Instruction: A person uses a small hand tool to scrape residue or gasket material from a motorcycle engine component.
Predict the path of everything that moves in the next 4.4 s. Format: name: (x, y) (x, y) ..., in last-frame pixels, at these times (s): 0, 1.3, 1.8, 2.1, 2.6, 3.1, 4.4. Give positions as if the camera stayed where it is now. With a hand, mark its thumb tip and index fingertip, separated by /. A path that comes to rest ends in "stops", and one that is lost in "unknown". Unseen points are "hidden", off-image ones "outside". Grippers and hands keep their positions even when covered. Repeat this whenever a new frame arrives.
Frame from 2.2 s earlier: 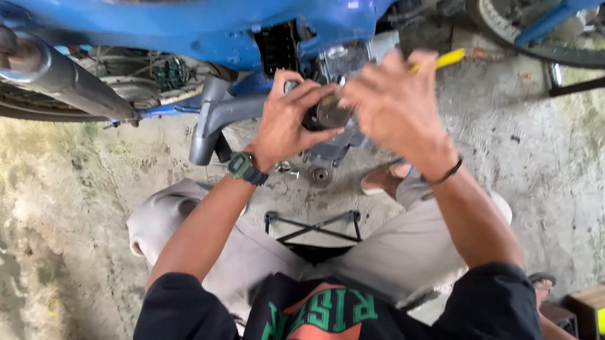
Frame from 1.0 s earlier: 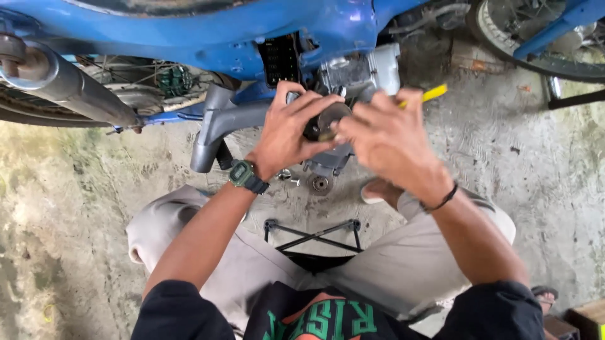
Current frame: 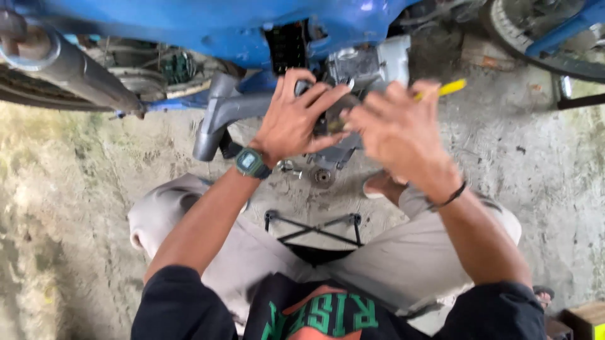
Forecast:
yellow-handled wire brush: (399, 105) (411, 96) (387, 112) (392, 109) (385, 112) (393, 102) (401, 97)
right hand: (363, 114)/(348, 110) (361, 104)/(364, 107) (335, 133)/(345, 125) (336, 127)/(359, 117) (325, 138)/(351, 129) (349, 101)/(352, 94) (360, 88)/(360, 98)

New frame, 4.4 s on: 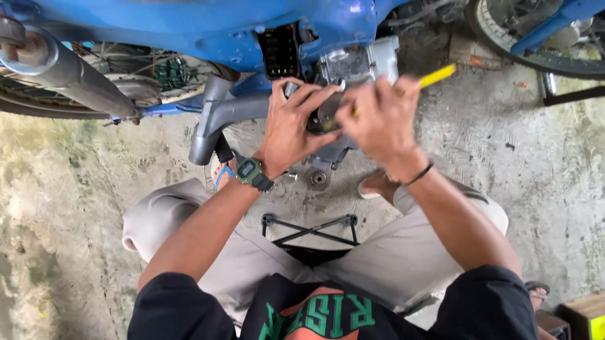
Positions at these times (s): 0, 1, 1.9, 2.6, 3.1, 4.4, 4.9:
yellow-handled wire brush: (389, 96) (395, 81) (371, 94) (381, 96) (373, 91) (369, 99) (372, 97)
left hand: (334, 135)/(338, 89) (341, 132)/(334, 101) (344, 137)/(337, 96) (347, 141)/(338, 92) (338, 128)/(335, 98) (340, 128)/(332, 105) (343, 137)/(334, 104)
right hand: (351, 89)/(351, 99) (355, 78)/(353, 79) (333, 92)/(335, 101) (346, 98)/(348, 111) (331, 95)/(335, 95) (330, 100)/(331, 108) (330, 95)/(331, 102)

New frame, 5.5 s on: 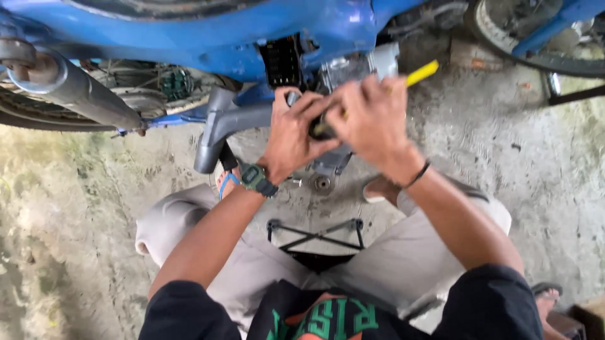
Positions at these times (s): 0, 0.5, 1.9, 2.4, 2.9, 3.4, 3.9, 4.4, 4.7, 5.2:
yellow-handled wire brush: (376, 98) (377, 101) (391, 103) (393, 103) (391, 109) (390, 112) (386, 109) (382, 109) (387, 100) (384, 103)
right hand: (338, 96)/(341, 104) (341, 99)/(344, 104) (355, 103)/(358, 103) (351, 107)/(354, 109) (356, 111)/(356, 115) (359, 113)/(354, 119) (353, 110)/(348, 114) (340, 109)/(345, 110) (346, 98)/(353, 104) (345, 99)/(350, 105)

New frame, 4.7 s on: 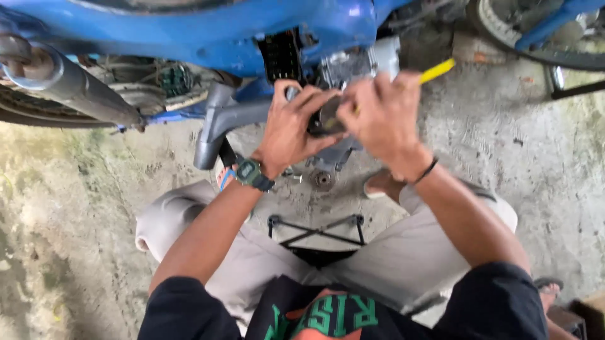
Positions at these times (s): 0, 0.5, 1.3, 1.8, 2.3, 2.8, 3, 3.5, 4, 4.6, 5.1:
yellow-handled wire brush: (389, 94) (386, 98) (383, 91) (386, 82) (390, 80) (382, 86) (372, 96) (377, 92) (409, 83) (393, 121) (397, 120)
left hand: (341, 139)/(338, 92) (336, 136)/(339, 90) (340, 137)/(336, 97) (342, 138)/(333, 88) (344, 138)/(337, 94) (341, 136)/(336, 94) (337, 134)/(335, 104) (340, 138)/(340, 95) stops
right hand: (348, 92)/(355, 99) (347, 94)/(351, 100) (342, 92)/(345, 88) (336, 79)/(344, 81) (346, 81)/(350, 81) (336, 84)/(344, 87) (334, 98)/(336, 100) (333, 91)/(339, 93) (405, 87)/(402, 80) (388, 124)/(381, 109) (396, 123)/(390, 111)

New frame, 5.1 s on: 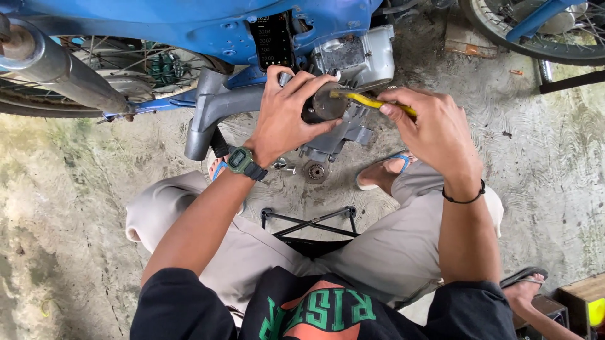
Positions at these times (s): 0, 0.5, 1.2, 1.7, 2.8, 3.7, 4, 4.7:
yellow-handled wire brush: (389, 107) (389, 97) (380, 89) (388, 80) (390, 71) (382, 71) (374, 73) (369, 81)
right hand: (388, 110)/(382, 99) (386, 96)/(381, 96) (369, 82)/(369, 82) (375, 78)/(383, 79) (380, 70)/(390, 71) (376, 47)/(386, 68) (369, 49)/(379, 68) (357, 65)/(366, 71)

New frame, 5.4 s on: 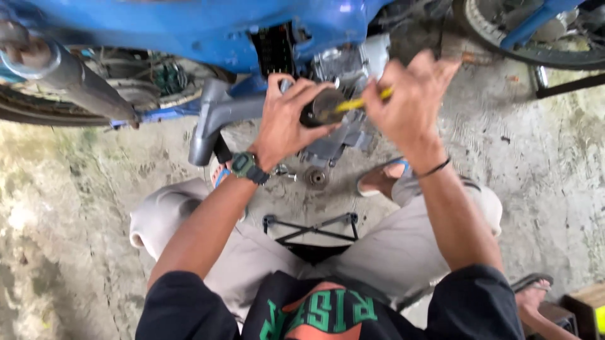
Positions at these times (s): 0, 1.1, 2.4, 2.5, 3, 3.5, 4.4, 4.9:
yellow-handled wire brush: (381, 95) (381, 105) (388, 97) (375, 107) (381, 103) (386, 98) (376, 105) (376, 105)
right hand: (375, 76)/(386, 91) (371, 85)/(379, 103) (381, 77)/(389, 90) (364, 97)/(377, 110) (367, 84)/(378, 97) (377, 78)/(384, 90) (369, 84)/(376, 96) (368, 88)/(373, 103)

